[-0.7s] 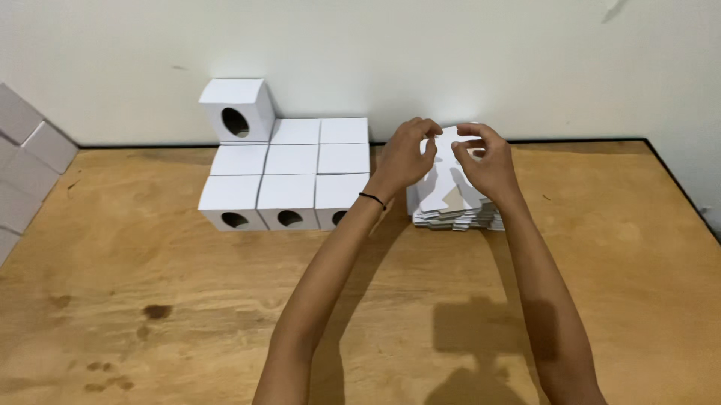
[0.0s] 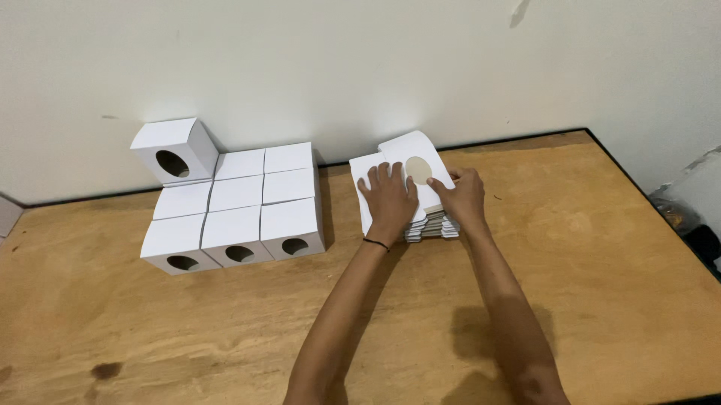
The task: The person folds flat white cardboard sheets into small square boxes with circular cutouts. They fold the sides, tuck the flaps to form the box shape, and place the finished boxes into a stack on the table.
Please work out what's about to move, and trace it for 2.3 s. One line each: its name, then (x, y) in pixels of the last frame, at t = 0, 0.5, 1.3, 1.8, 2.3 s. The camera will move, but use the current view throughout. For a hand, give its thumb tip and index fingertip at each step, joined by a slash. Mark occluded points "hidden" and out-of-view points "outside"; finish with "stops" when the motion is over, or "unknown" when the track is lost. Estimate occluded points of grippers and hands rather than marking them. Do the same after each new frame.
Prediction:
white cardboard box blank with circular cutout: (404, 178) (408, 160) (459, 162) (496, 188) (501, 171)
left hand: (407, 180)/(400, 166) (387, 172)/(339, 151) (448, 213)/(452, 151) (480, 234)/(448, 122) (454, 200)/(454, 189)
right hand: (425, 183)/(439, 174) (447, 161)/(442, 155) (428, 219)/(473, 144) (465, 280)/(486, 167) (486, 198)/(524, 179)

